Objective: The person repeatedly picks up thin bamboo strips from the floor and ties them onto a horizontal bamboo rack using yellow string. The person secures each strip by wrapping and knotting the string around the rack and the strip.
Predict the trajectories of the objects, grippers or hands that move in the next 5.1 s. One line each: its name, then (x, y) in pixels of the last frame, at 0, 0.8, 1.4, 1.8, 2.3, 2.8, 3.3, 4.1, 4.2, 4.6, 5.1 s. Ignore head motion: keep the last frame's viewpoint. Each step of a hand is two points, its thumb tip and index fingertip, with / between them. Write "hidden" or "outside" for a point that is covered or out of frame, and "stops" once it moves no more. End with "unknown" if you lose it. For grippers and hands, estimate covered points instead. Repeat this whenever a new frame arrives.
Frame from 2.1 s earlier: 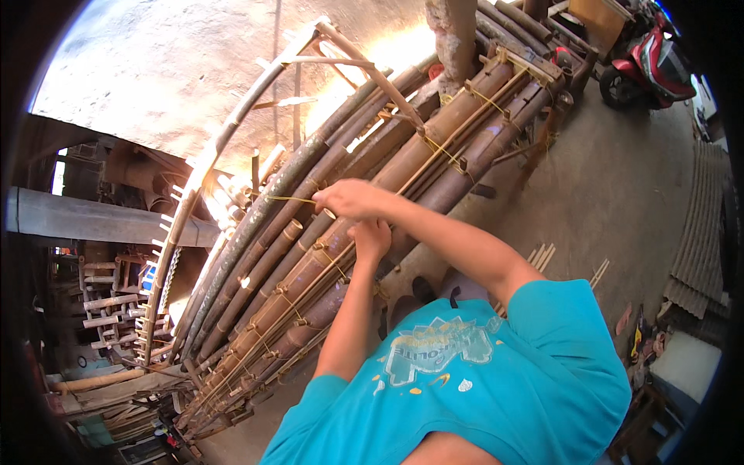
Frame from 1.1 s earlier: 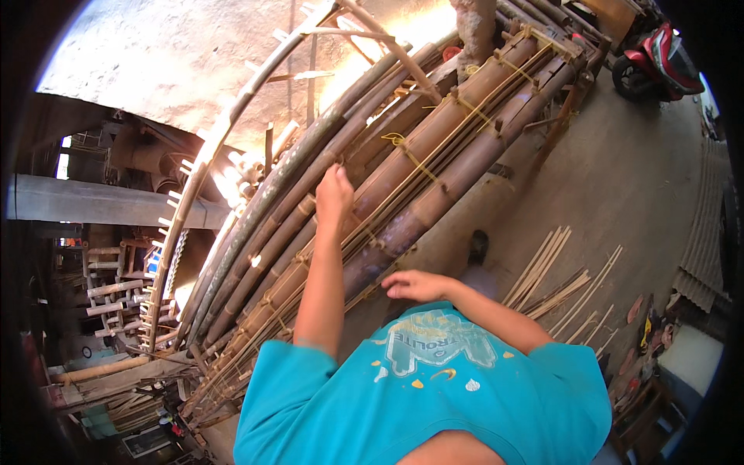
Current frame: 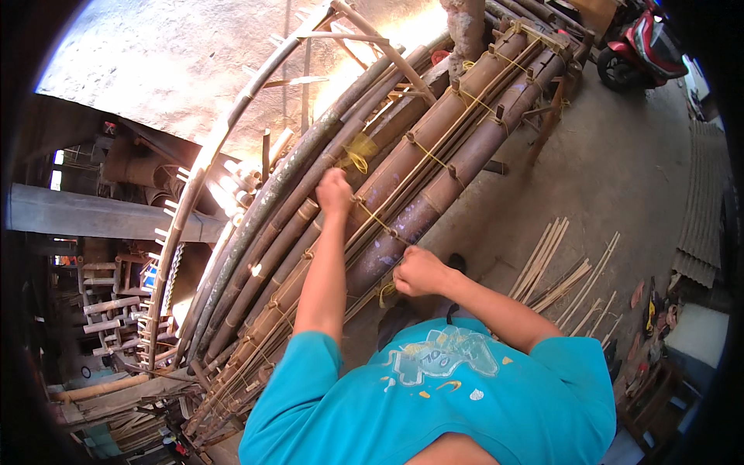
yellow string: hidden (290, 305) (286, 305) (284, 305) (281, 305) (280, 313) (280, 325) (280, 325) (280, 325) (280, 325) hidden
left hand: (339, 169)/(342, 172) (331, 260)/(336, 256) (285, 206)/(296, 204) (275, 275)/(274, 270) (292, 301)/(299, 296) (254, 259)/(263, 258) (254, 334)/(255, 329) (257, 337)/(265, 336) (237, 314)/(247, 313) (237, 314)/(238, 307) (244, 363)/(240, 353)
right hand: (397, 282)/(405, 279) (294, 231)/(318, 216) (351, 322)/(367, 322) (318, 343)/(315, 344) (258, 287)/(275, 286) (308, 357)/(324, 359) (294, 356)/(289, 355) (277, 383)/(291, 383) (279, 380)/(293, 381) (275, 402)/(271, 393) (214, 374)/(226, 366)

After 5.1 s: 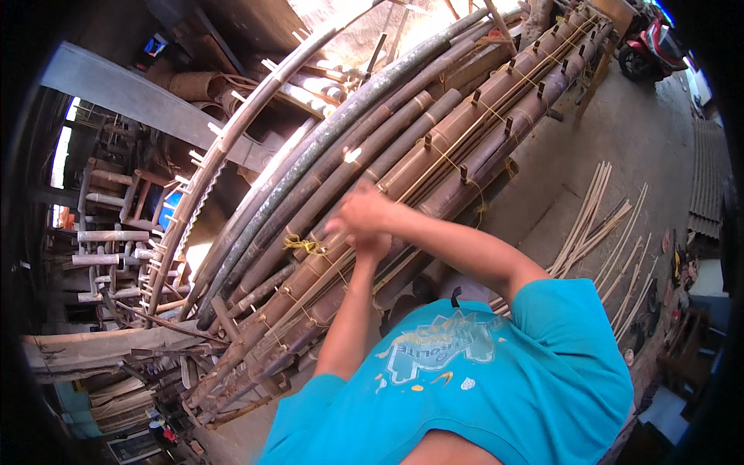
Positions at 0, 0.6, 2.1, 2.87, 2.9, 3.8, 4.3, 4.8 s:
yellow string: (312, 245) (390, 214) (400, 211) (400, 211) (400, 211) hidden hidden hidden
yellow string: hidden hidden hidden (242, 312) (242, 312) (295, 304) stops
yellow string: hidden hidden hidden hidden hidden (277, 330) (208, 326) (270, 338)
left hand: (385, 216)/(377, 204) (361, 166)/(370, 167) (305, 212)/(316, 216) (306, 301)/(304, 296) (304, 301)/(304, 296) (270, 261)/(273, 257) (274, 321)/(275, 316) (266, 323)/(270, 320)
right hand: (332, 228)/(352, 221) (402, 276)/(418, 278) (349, 316)/(364, 319) (259, 316)/(268, 320) (253, 316)/(265, 320) (290, 368)/(298, 361) (225, 337)/(239, 335) (278, 370)/(288, 368)

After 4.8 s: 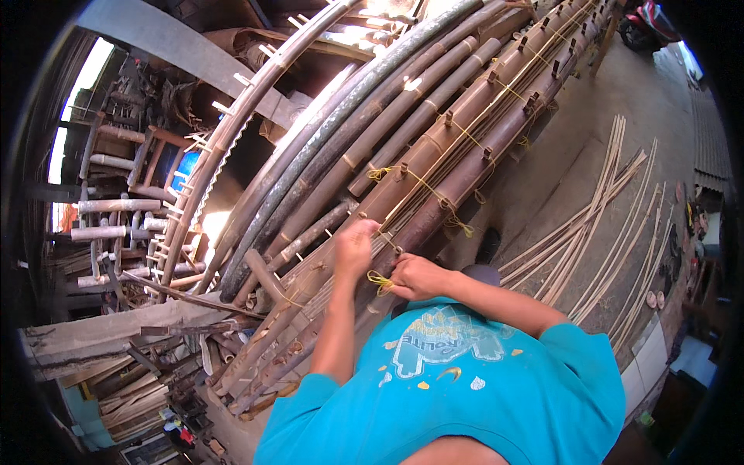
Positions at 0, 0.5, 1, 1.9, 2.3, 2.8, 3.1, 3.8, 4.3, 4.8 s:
long thin bamboo strip: hidden hidden hidden (618, 191) (667, 85) (598, 27) (569, 32) hidden hidden hidden
yellow string: (385, 238) (421, 187) hidden hidden hidden hidden hidden hidden hidden hidden
left hand: (372, 224)/(374, 223) (366, 160)/(355, 165) (577, 201)/(574, 195) (572, 234)/(568, 231) (592, 177)/(583, 173) (562, 132)/(556, 119) (545, 101)/(531, 95) (635, 54)/(633, 60) (667, 48)/(664, 53) (651, 29)/(648, 27)
right hand: (390, 292)/(399, 290) (450, 249)/(444, 225) (553, 218)/(550, 220) (602, 210)/(603, 213) (647, 128)/(645, 128) (606, 33)/(603, 31) (561, 47)/(559, 50) (649, 98)/(647, 100) (658, 122)/(655, 127) (655, 79)/(654, 83)

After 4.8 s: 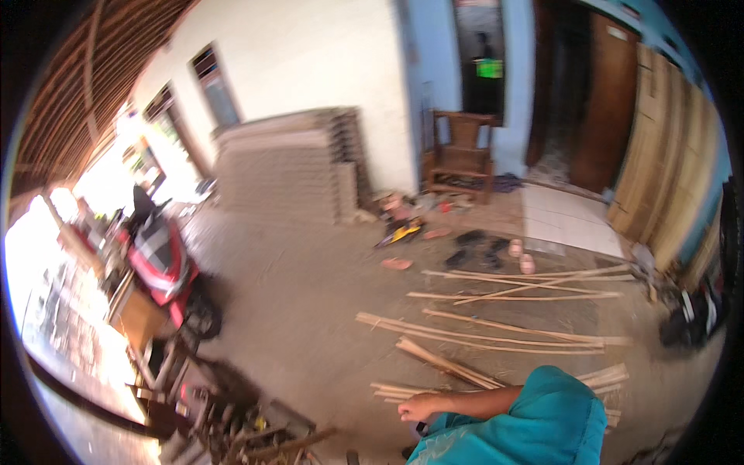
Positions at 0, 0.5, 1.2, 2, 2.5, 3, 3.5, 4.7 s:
left hand: (319, 454)/(304, 447) outside outside outside outside outside outside outside
right hand: (404, 420)/(403, 414) (342, 407)/(339, 406) outside outside outside outside outside outside

